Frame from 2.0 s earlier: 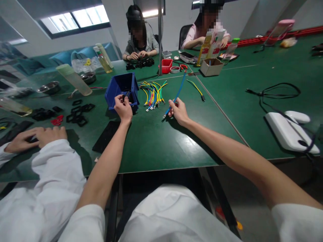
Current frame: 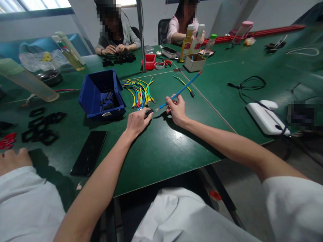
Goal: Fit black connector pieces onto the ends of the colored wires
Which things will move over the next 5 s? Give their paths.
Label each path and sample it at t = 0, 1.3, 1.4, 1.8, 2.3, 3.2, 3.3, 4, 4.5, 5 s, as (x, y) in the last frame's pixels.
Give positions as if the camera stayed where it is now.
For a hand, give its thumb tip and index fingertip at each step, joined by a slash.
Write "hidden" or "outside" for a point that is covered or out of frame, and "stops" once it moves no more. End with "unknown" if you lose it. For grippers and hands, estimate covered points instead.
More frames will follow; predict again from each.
right hand: (166, 97)/(171, 98) (165, 97)/(171, 99) (165, 97)/(171, 99) (165, 98)/(170, 99) (163, 99)/(170, 100) (162, 100)/(168, 101) stops

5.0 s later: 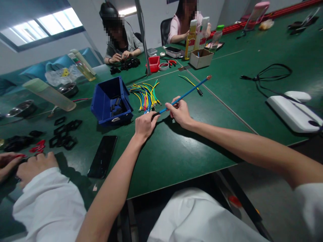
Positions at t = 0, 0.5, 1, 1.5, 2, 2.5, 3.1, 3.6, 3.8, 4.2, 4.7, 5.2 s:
black connector sleeve: (155, 115) (157, 116) (160, 112) (159, 113) (160, 113) stops
left hand: (159, 117)/(156, 114) (162, 117)/(160, 116) (159, 115)/(158, 112) (160, 117)/(159, 113) (161, 120)/(161, 114) (160, 119)/(161, 113) (160, 119)/(162, 114) (161, 120)/(163, 114) (163, 120)/(163, 115) (161, 119)/(161, 115) stops

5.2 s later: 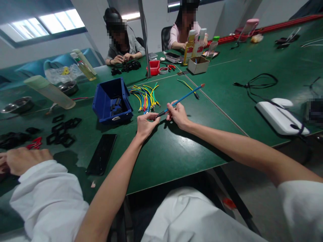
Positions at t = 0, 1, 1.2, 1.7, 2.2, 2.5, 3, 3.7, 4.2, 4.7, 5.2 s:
blue wire with ring terminals: (182, 99) (180, 100) (180, 99) (179, 100) (179, 99) (179, 99) (178, 98) (181, 97) (179, 95) (174, 96) (174, 95)
left hand: (160, 118)/(159, 115) (161, 117)/(159, 113) (161, 117)/(160, 113) (161, 117)/(159, 113) (160, 117)/(162, 113) (159, 118)/(161, 113) (160, 119)/(163, 113) (160, 120)/(161, 112) (163, 121)/(163, 115) (164, 121)/(165, 118) (165, 120)/(164, 120)

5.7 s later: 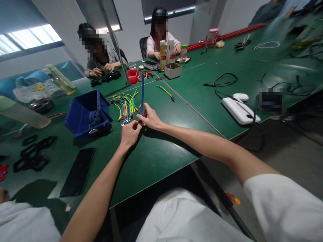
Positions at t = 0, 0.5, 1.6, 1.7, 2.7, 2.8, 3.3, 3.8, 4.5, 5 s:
blue wire with ring terminals: (142, 99) (142, 96) (145, 96) (144, 95) (140, 94) (145, 94) (164, 88) (165, 90) (159, 89) (163, 91)
black connector sleeve: (140, 123) (140, 122) (140, 119) (140, 119) hidden hidden hidden hidden hidden (170, 100)
left hand: (141, 124)/(141, 129) (139, 123)/(142, 128) (139, 122)/(141, 124) (139, 122)/(142, 123) (142, 122)/(142, 122) (145, 121)/(144, 121) (151, 120)/(151, 119) (150, 119)/(150, 120) (148, 117)/(148, 121) (117, 116)/(121, 114)
right hand: (138, 116)/(139, 110) (136, 116)/(137, 109) (133, 115)/(137, 108) (134, 116)/(137, 108) (149, 105)/(147, 100) (152, 102)/(150, 97) (169, 91)/(170, 91) (169, 94)/(171, 95) (157, 89)/(161, 93) (145, 109)/(149, 113)

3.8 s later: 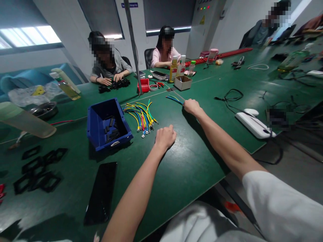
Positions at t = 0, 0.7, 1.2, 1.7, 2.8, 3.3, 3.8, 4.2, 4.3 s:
left hand: (174, 131)/(171, 131) (172, 129)/(168, 132) (147, 129)/(147, 126) (120, 132)/(118, 128) (118, 131)/(122, 127) (117, 131)/(121, 125) (119, 130)/(121, 127) (114, 131)/(118, 123) (114, 130)/(118, 123)
right hand: (185, 105)/(186, 106) (179, 102)/(181, 105) (167, 121)/(169, 124) (166, 127)/(168, 129) (161, 125)/(165, 131) (157, 119)/(157, 120) (147, 122)/(150, 124) (151, 124)/(152, 119) (151, 123)/(152, 118)

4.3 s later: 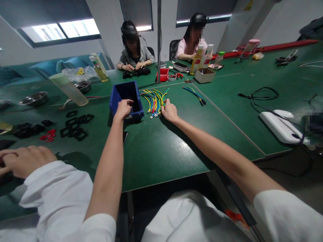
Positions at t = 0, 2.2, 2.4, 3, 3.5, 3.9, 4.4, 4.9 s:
yellow-green wire: (163, 98) (167, 98) (169, 98) (179, 95) (178, 93) (179, 92) (180, 90) (183, 87)
yellow wire with ring terminal: hidden (166, 112) (166, 112) (166, 108) (163, 102) stops
right hand: (162, 107)/(164, 103) (171, 108)/(171, 113) (172, 107)/(171, 111) (176, 102)/(174, 107) (175, 103)/(174, 107) (175, 104)/(174, 105) (175, 105)/(174, 102) (176, 104)/(175, 102)

